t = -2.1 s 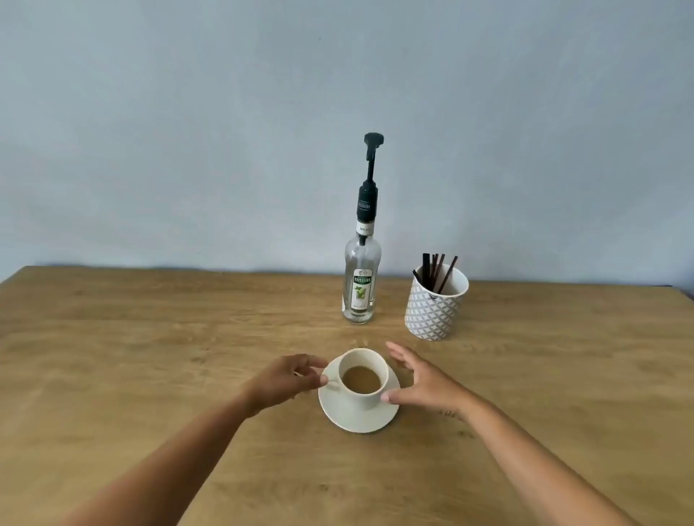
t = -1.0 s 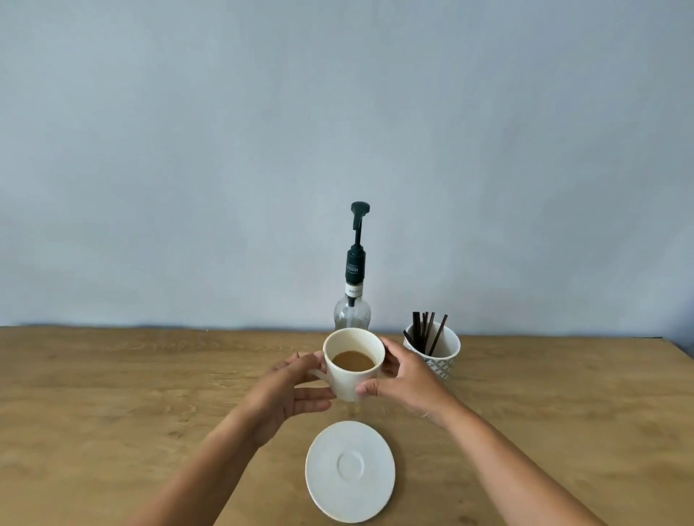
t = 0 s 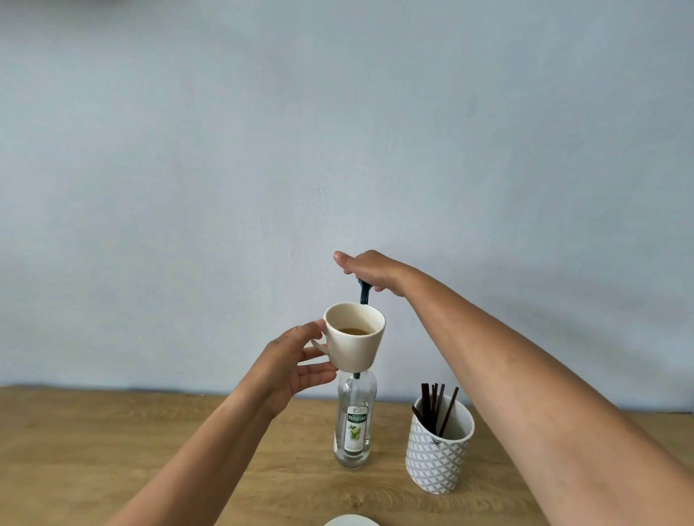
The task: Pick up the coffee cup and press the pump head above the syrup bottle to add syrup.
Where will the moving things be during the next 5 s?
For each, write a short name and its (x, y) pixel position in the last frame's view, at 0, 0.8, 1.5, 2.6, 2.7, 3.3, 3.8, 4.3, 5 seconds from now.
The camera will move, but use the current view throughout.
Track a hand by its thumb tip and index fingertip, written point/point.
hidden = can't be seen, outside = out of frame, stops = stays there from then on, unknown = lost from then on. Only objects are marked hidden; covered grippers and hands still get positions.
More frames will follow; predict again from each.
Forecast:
dark green syrup pump head: (365, 283) (364, 297) (364, 295) (363, 298) (364, 298) (364, 299) (364, 293) (364, 299) (366, 299)
right hand: (335, 253)/(348, 276) (343, 280)/(338, 289) (342, 276)/(338, 290) (339, 276)/(337, 298) (337, 276)/(339, 297) (339, 276)/(338, 299) (335, 271)/(341, 290) (336, 275)/(337, 299) (337, 274)/(337, 298)

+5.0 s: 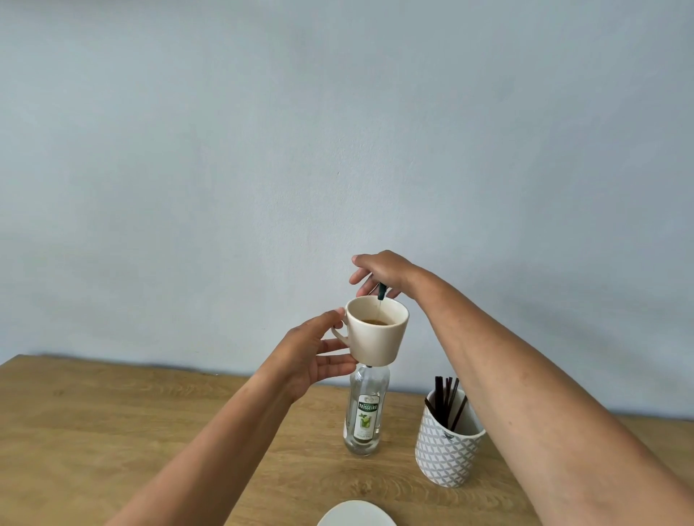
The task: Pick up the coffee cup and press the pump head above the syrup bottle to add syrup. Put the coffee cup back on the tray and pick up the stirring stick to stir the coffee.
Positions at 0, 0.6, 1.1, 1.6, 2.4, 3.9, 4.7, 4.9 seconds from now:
white coffee cup: (376, 330) (374, 339) (373, 419) outside outside stops
dark green syrup pump head: (383, 289) (384, 271) stops
dark brown stirring stick: hidden hidden hidden hidden hidden (460, 394) outside outside
left hand: (346, 314)/(345, 330) (344, 327)/(344, 339) (343, 407)/(347, 420) (332, 512)/(336, 525) outside outside stops
right hand: (354, 261)/(353, 286) (383, 235)/(374, 261) (414, 395)/(395, 396) outside/(389, 494) outside/(394, 514) (467, 385)/(462, 380) outside outside/(381, 525)

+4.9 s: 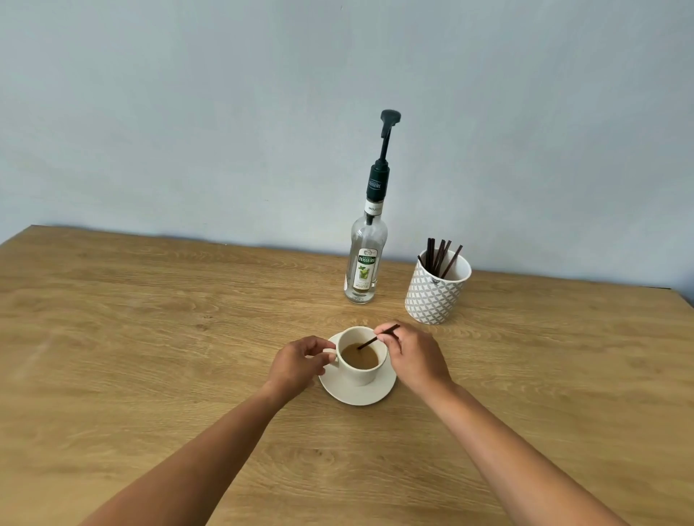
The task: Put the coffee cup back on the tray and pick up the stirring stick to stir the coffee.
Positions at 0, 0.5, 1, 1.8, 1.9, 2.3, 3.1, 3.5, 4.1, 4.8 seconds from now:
dark brown stirring stick: (377, 337) (367, 343) (369, 347) (363, 347) (366, 345) (365, 349) (371, 344) (370, 350) stops
right hand: (382, 335)/(377, 331) (371, 342)/(362, 339) (372, 346)/(360, 343) (368, 347)/(356, 344) (371, 347)/(360, 343) (366, 348)/(357, 346) (376, 344)/(366, 341) (372, 349)/(363, 346) stops

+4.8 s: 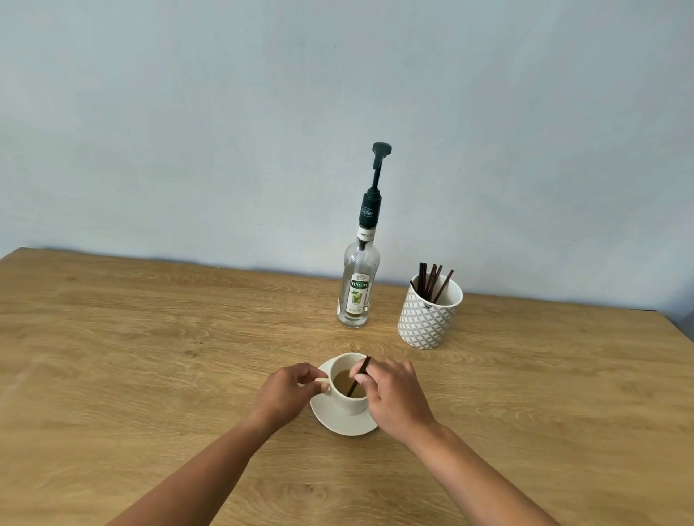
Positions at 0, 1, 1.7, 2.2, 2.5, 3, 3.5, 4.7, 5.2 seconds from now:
dark brown stirring stick: (359, 376) (355, 374) (359, 373) (365, 377) (364, 368) (369, 377) (370, 367) (354, 378) (367, 376)
right hand: (360, 374)/(352, 374) (360, 376)/(349, 373) (362, 376)/(352, 373) (367, 376)/(358, 374) (367, 369)/(359, 366) (371, 375)/(364, 371) (375, 371)/(367, 366) (358, 377)/(348, 374) (372, 379)/(361, 374)

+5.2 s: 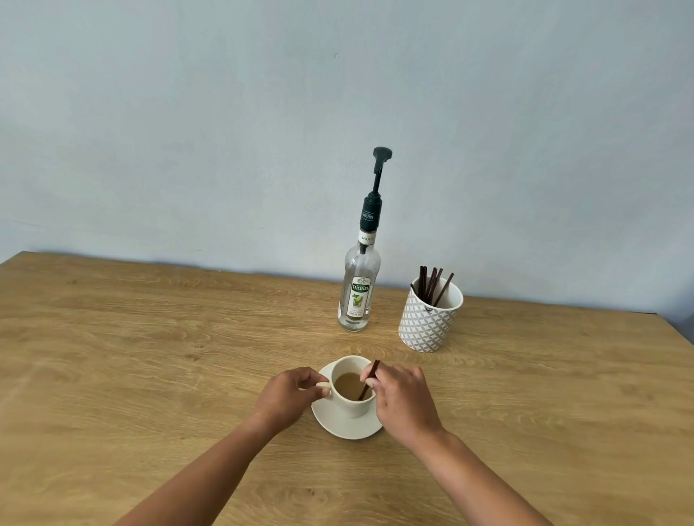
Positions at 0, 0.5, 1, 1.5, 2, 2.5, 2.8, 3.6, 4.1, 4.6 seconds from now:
right hand: (374, 382)/(363, 378) (368, 381)/(357, 377) (355, 378)/(347, 377) (373, 381)/(365, 376) (364, 383)/(356, 378) (367, 380)/(359, 377) (368, 385)/(358, 379) (370, 386)/(362, 381) (363, 377)/(353, 373) (365, 380)/(355, 379)

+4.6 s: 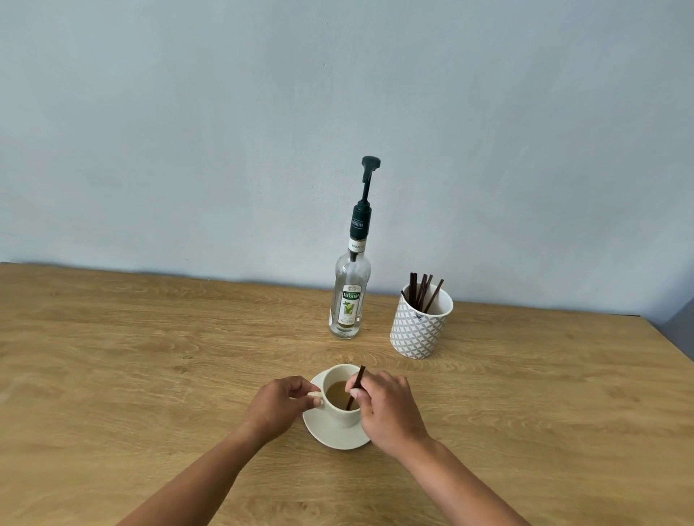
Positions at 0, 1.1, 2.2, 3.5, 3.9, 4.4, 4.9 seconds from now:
left hand: (320, 402)/(319, 398) (319, 402)/(319, 398) (321, 403)/(319, 398) (319, 402)/(319, 395) (318, 401)/(318, 395) (301, 385)/(306, 384) (288, 408)/(283, 379)

